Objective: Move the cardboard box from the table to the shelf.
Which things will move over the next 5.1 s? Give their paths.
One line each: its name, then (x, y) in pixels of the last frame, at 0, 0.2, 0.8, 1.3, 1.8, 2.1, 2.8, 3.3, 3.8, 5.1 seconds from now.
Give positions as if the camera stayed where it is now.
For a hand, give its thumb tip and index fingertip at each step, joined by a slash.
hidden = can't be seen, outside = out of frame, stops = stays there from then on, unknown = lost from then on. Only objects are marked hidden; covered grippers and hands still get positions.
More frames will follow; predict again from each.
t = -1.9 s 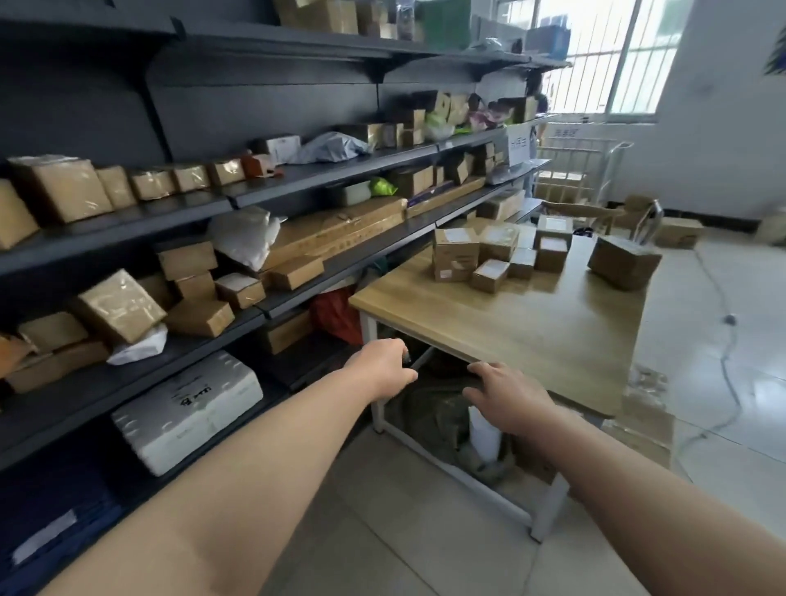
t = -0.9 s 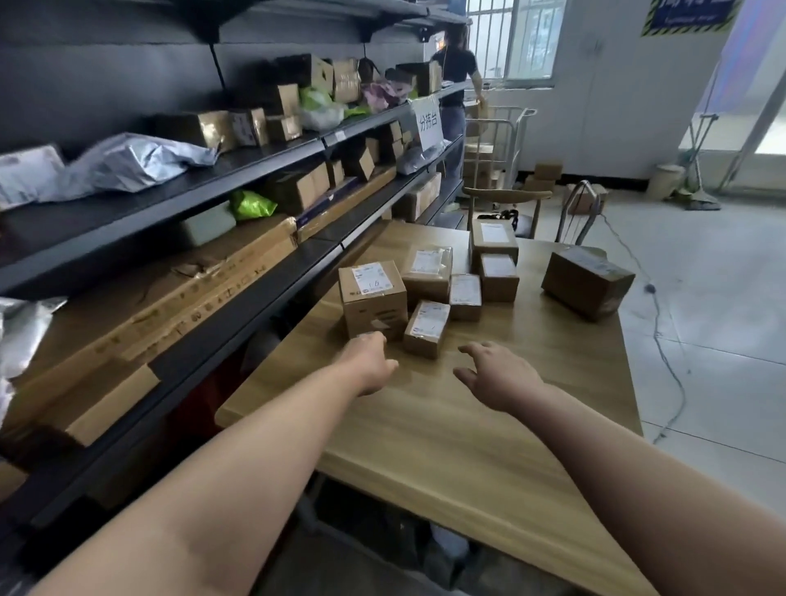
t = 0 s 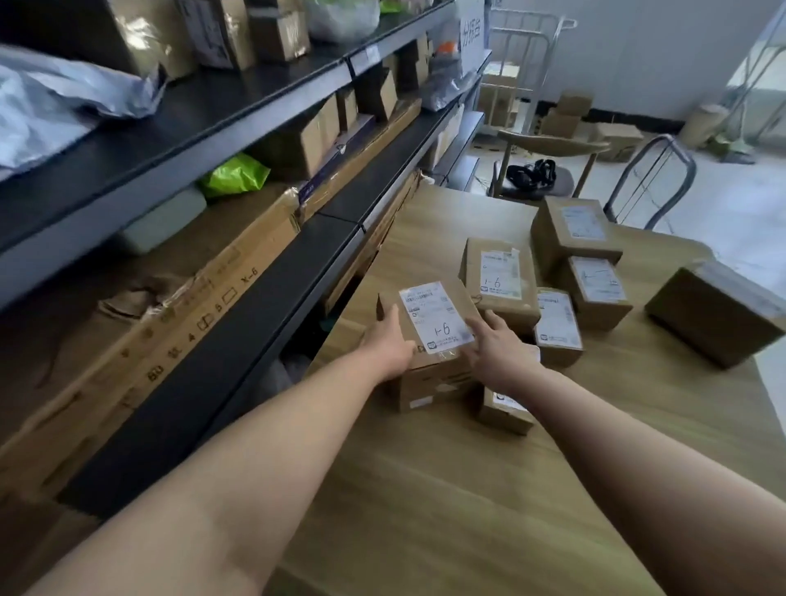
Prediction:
large cardboard box marked 1-6: (430, 340) (429, 340) (412, 392) (438, 513) outside outside hidden hidden hidden hidden
left hand: (412, 343)/(391, 302) (417, 339)/(391, 297) (393, 402)/(367, 345) (422, 552)/(376, 482) outside unknown
right hand: (462, 344)/(465, 312) (453, 336)/(456, 307) (433, 398)/(441, 355) (478, 541)/(470, 471) outside outside unknown

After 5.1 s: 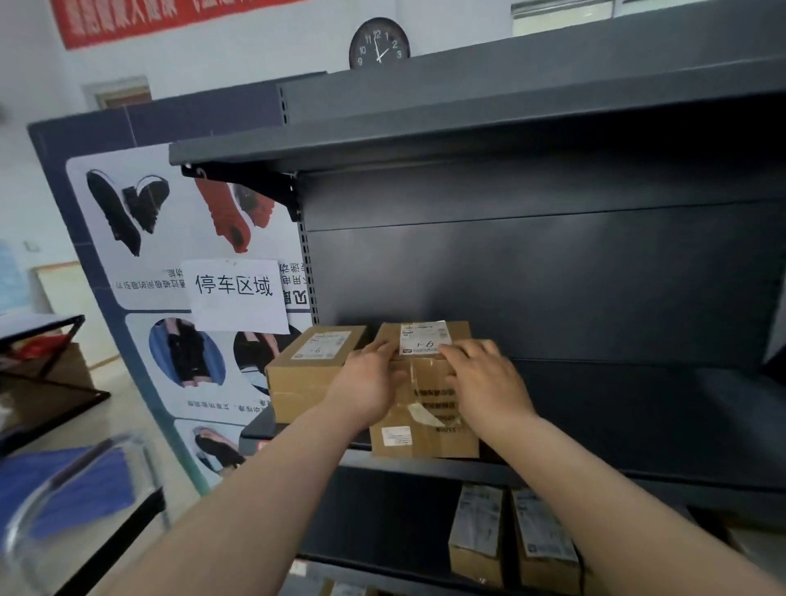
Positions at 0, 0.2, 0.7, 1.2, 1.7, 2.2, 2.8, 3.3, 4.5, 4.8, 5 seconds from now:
large cardboard box marked 1-6: (425, 388) (420, 376) (404, 371) (388, 380) (388, 380) hidden hidden hidden hidden hidden hidden
left hand: (403, 367)/(396, 339) (393, 358)/(395, 334) (384, 361)/(389, 323) (526, 450)/(537, 409) unknown
right hand: (450, 367)/(439, 335) (447, 362)/(435, 329) (437, 364)/(427, 324) (560, 533)/(588, 484) unknown

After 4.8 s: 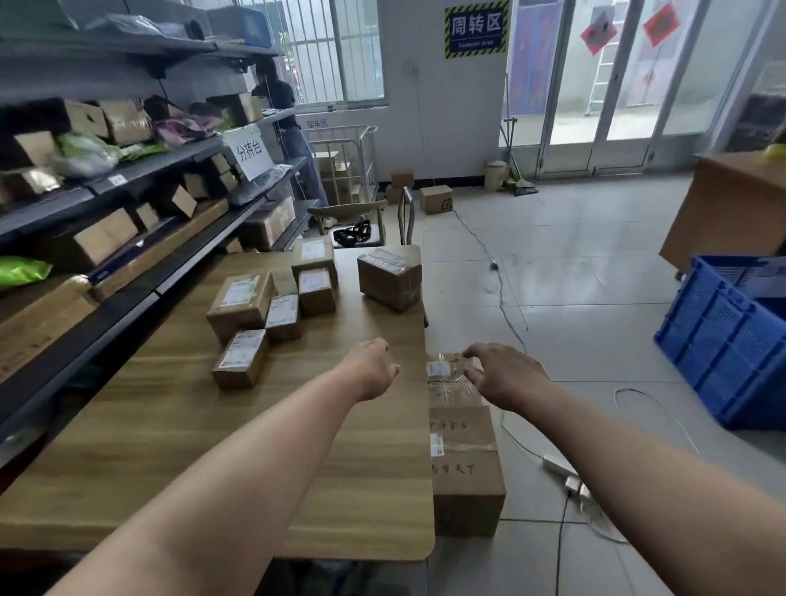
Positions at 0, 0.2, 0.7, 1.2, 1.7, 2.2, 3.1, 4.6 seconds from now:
oblong taped cardboard box with barcode label: (389, 278) (389, 278) (389, 278) (386, 276) (356, 300) (339, 373) (310, 414) (175, 383)
left hand: (398, 361)/(383, 342) (389, 331)/(375, 317) (377, 302)/(363, 297) (371, 289)/(358, 288) (335, 317)/(321, 315) (285, 341)/(278, 337) (311, 428)/(268, 407) (171, 396)/(142, 376)
right hand: (464, 362)/(464, 346) (460, 327)/(462, 315) (411, 286)/(411, 277) (390, 281)/(391, 261) (368, 320)/(360, 293) (370, 364)/(335, 341) (312, 398)/(304, 376) (220, 389)/(222, 368)

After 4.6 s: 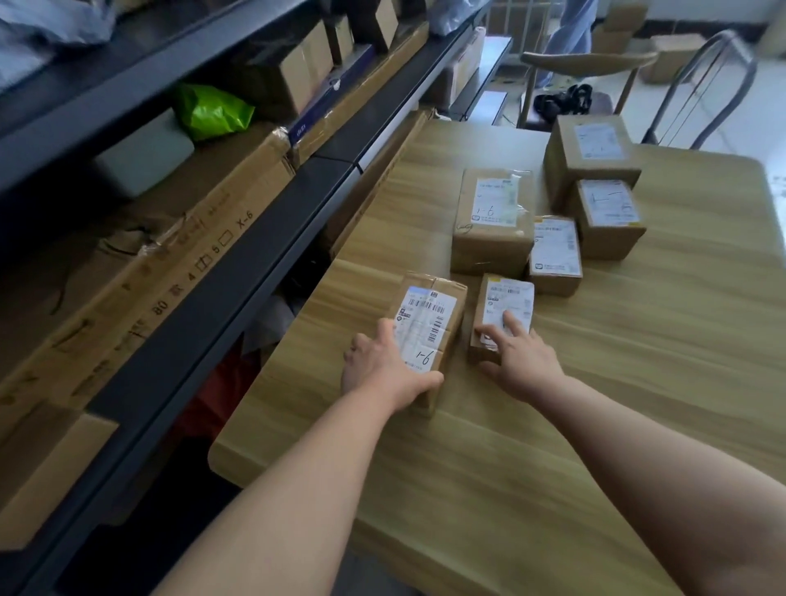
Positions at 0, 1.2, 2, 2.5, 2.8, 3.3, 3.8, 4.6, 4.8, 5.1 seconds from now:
oblong taped cardboard box with barcode label: (421, 337) (510, 449) outside hidden hidden hidden hidden hidden hidden hidden
small cardboard box with yellow-cornered label: (504, 316) (576, 434) (436, 591) hidden hidden hidden hidden hidden hidden hidden
left hand: (440, 376)/(391, 325) (536, 506)/(457, 430) outside unknown
right hand: (479, 361)/(477, 327) (568, 510)/(567, 443) outside unknown

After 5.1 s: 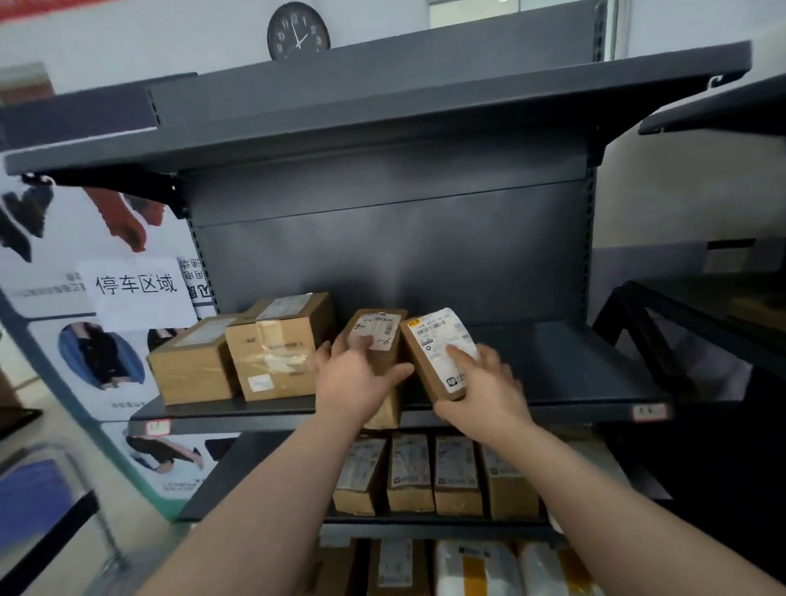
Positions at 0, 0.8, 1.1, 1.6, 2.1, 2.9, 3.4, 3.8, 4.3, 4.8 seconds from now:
small cardboard box with yellow-cornered label: (441, 354) (451, 391) (418, 459) (315, 534) (307, 484) (322, 481) (322, 481) (322, 481) hidden hidden
left hand: (403, 359)/(364, 333) (363, 396)/(342, 339) (297, 466)/(298, 408) (189, 555)/(214, 500) (226, 520)/(239, 489) (235, 524)/(264, 500) outside outside unknown
right hand: (433, 401)/(450, 340) (436, 442)/(461, 382) (380, 534)/(420, 460) outside/(310, 528) (271, 516)/(299, 473) (290, 533)/(312, 502) outside unknown

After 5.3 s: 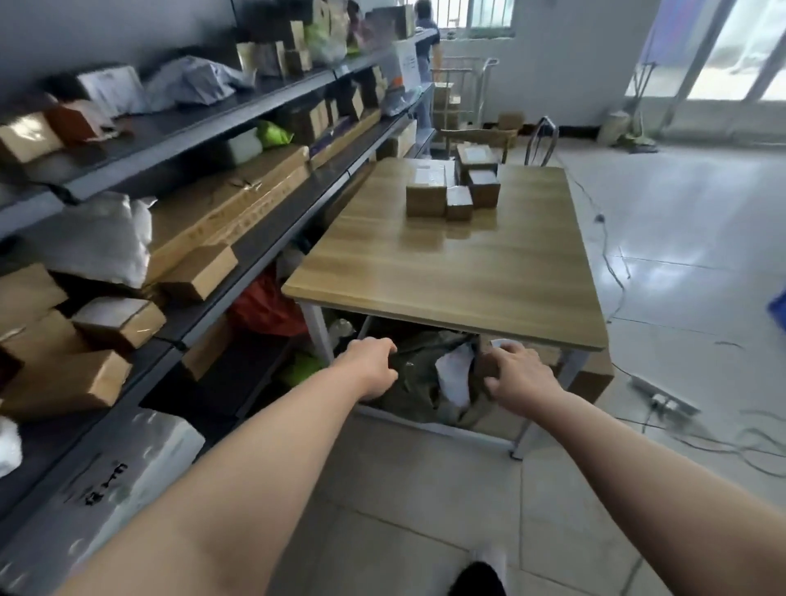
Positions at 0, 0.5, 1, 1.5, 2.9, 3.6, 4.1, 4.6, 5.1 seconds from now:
small narrow cardboard box with white label: (459, 203) (459, 203) (459, 203) (459, 203) (459, 197) (461, 232) (449, 247) (423, 259) (357, 326)
small cardboard box marked 1-7: (484, 188) (484, 188) (484, 188) (484, 188) (510, 207) (511, 230) (493, 241) (474, 245) (413, 299)
left hand: (396, 369)/(395, 345) (449, 238)/(446, 224) (455, 216)/(452, 206) (458, 209)/(457, 200) (477, 203)/(472, 198) (469, 241)/(459, 223) (453, 260)/(441, 239) (445, 269)/(410, 252) (406, 334)/(350, 336)
right hand: (488, 377)/(483, 354) (503, 257)/(501, 243) (502, 225)/(500, 217) (493, 201)/(495, 195) (507, 216)/(511, 203) (506, 241)/(512, 226) (486, 253)/(492, 236) (488, 260)/(478, 238) (443, 315)/(413, 288)

